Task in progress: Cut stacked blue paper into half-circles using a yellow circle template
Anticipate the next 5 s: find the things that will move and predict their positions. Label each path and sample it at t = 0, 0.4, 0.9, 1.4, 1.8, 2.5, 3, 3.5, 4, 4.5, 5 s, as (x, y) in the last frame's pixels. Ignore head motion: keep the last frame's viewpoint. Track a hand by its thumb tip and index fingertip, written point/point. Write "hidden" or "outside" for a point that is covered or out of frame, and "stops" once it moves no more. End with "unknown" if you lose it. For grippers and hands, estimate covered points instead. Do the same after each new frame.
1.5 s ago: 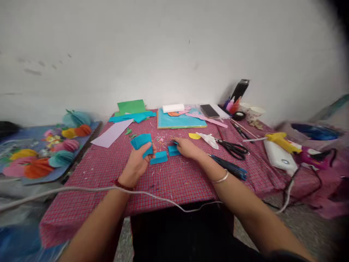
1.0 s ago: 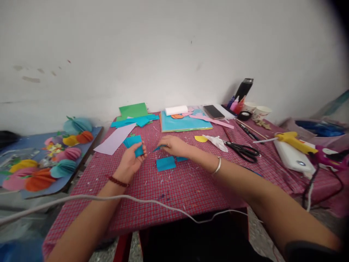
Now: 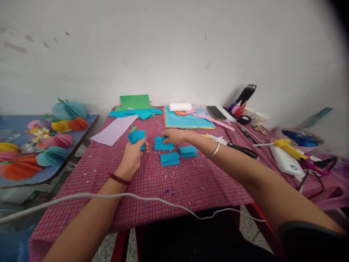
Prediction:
stack of folded blue papers: (137, 138) (139, 138) (140, 139) (154, 145) (178, 139) (167, 137) (170, 140) (167, 142) (160, 137) (156, 136) (176, 153)
small pile of blue papers: (188, 151) (187, 151) (186, 150) (201, 145) stops
folded blue paper piece: (170, 159) (169, 160) (186, 150) hidden hidden hidden hidden hidden hidden hidden hidden
folded blue paper piece: (163, 143) (166, 157) (184, 148) hidden hidden hidden hidden hidden hidden hidden hidden
folded blue paper piece: hidden hidden hidden hidden hidden hidden hidden (177, 149) (174, 149) (196, 123) hidden
folded blue paper piece: hidden hidden hidden hidden hidden hidden hidden hidden hidden (173, 140) (189, 150)
left hand: (147, 138)/(146, 140) (149, 139)/(147, 142) (151, 140)/(148, 142) (142, 137)/(165, 143) (182, 143)/(180, 137) (162, 133)/(169, 136) (175, 144)/(171, 139) (171, 141)/(167, 140) (171, 141)/(164, 137) (169, 140)/(159, 130) (179, 156)/(181, 145)
right hand: (165, 142)/(164, 142) (169, 161)/(163, 154) (188, 147)/(184, 145) (176, 141)/(171, 135) (187, 141)/(182, 128) (186, 145)/(180, 144) (188, 138)/(177, 137) (181, 147)/(175, 140) (182, 149)/(175, 141) (209, 120)/(198, 120) (187, 135)/(184, 148)

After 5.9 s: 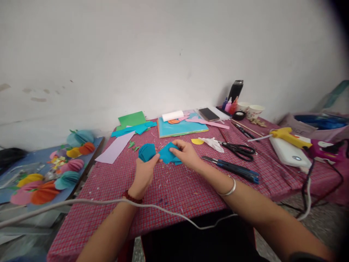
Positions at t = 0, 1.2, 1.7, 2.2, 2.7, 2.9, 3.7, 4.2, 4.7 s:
stack of folded blue papers: (147, 152) (150, 154) (158, 156) (155, 155) (156, 156) (156, 157) (153, 154) (152, 154) (140, 151)
folded blue paper piece: (168, 153) (178, 157) hidden hidden hidden hidden hidden hidden hidden
folded blue paper piece: hidden hidden hidden hidden hidden hidden (162, 158) (167, 166) (178, 148)
left hand: (160, 153)/(156, 153) (136, 147)/(159, 151) (147, 152)/(166, 153) (149, 149)/(159, 150) (153, 151)/(163, 155) (155, 152)/(163, 154) (157, 153)/(154, 151) (158, 154)/(156, 155) (148, 148)/(144, 148)
right hand: (170, 149)/(169, 148) (181, 150)/(179, 150) (168, 152)/(170, 155) (169, 152)/(168, 155) (170, 151)/(169, 153) (170, 152)/(168, 154) (169, 157)/(172, 157) (169, 159)/(166, 154) (183, 145)/(179, 144)

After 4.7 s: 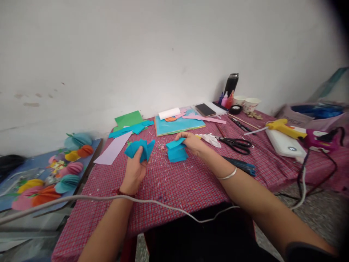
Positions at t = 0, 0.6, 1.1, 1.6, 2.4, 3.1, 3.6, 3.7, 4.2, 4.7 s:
stack of folded blue papers: (137, 150) (144, 151) (140, 150) (149, 152) (152, 153) (151, 151) (141, 149) (139, 149) (134, 149) (140, 151)
folded blue paper piece: (150, 148) (159, 152) (174, 144) (176, 154) hidden hidden hidden hidden hidden hidden
folded blue paper piece: hidden hidden hidden hidden hidden (164, 158) (162, 150) (161, 149) (160, 150) (165, 159)
left hand: (144, 147)/(141, 147) (154, 153)/(148, 149) (150, 150)/(147, 150) (144, 149)/(154, 150) (149, 152)/(156, 148) (154, 151)/(154, 147) (153, 153)/(146, 148) (152, 152)/(144, 148) (145, 150)/(137, 147) (153, 153)/(146, 148)
right hand: (180, 142)/(176, 141) (175, 146)/(171, 148) (181, 143)/(176, 142) unknown

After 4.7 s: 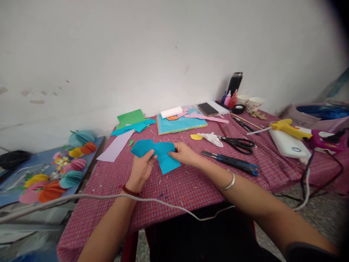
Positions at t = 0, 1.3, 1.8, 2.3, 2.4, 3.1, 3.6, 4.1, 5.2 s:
stack of folded blue papers: (142, 148) (134, 147) (136, 148) (137, 149) (141, 149) (143, 149) (144, 149) hidden (157, 151)
small pile of blue papers: (178, 155) (178, 155) (178, 155) (178, 155) (177, 154) (176, 150) (169, 153) (164, 154) (174, 151)
folded blue paper piece: (167, 157) (178, 152) hidden hidden hidden hidden hidden hidden hidden
folded blue paper piece: hidden (160, 148) (168, 152) (178, 153) hidden hidden hidden hidden hidden
left hand: (155, 151)/(148, 146) (147, 148)/(140, 144) unknown
right hand: (170, 155)/(169, 157) (179, 147)/(176, 144) (169, 146)/(167, 150) (182, 149)/(180, 146) (180, 155)/(174, 146) (180, 150)/(177, 148) (176, 151)/(174, 148) (168, 156)/(165, 154) (167, 148)/(163, 144)

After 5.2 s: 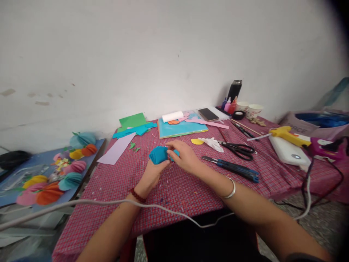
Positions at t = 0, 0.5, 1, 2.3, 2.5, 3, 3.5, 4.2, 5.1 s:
stack of folded blue papers: (159, 154) (158, 154) (156, 154) (146, 153) (148, 155) (146, 152) (140, 151) (151, 154) (143, 152)
folded blue paper piece: hidden hidden hidden (162, 158) (166, 163) (167, 180) stops
folded blue paper piece: hidden hidden hidden hidden hidden hidden hidden (165, 163) (177, 155)
left hand: (170, 161)/(166, 152) (163, 157)/(164, 154) (152, 151)/(161, 150) (158, 154)/(151, 149) (160, 156)/(154, 151) (160, 155)/(157, 152) (153, 153)/(152, 152) (158, 153)/(161, 156) (157, 152)/(155, 153)
right hand: (168, 152)/(165, 147) (168, 153)/(162, 149) (168, 153)/(167, 155) (173, 143)/(168, 147) (169, 149)/(168, 153) (169, 162)/(169, 164) (168, 174)/(163, 170) (173, 150)/(171, 151) (182, 150)/(178, 149)

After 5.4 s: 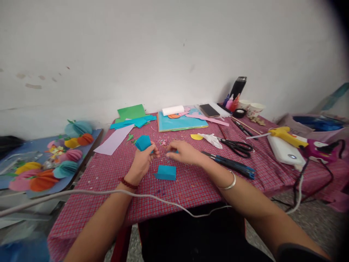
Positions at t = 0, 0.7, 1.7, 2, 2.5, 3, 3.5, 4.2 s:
stack of folded blue papers: (143, 143) (138, 141) (149, 147) (157, 150) (159, 151) (157, 150) (160, 151) (157, 147)
folded blue paper piece: (166, 172) (166, 144) (176, 149) hidden hidden hidden hidden hidden
left hand: (157, 145)/(155, 145) (153, 144)/(150, 144) (139, 139)/(160, 143) (146, 141)/(168, 149) (148, 141)/(168, 148) (148, 142)/(167, 149) (155, 143)/(168, 148) (157, 146)/(165, 147)
right hand: (169, 155)/(168, 153) (171, 144)/(173, 146) (183, 148)/(182, 151) (171, 141)/(166, 138) (169, 146)/(166, 142) (168, 148)/(164, 144) (170, 147)/(170, 148) (168, 143)/(168, 144)

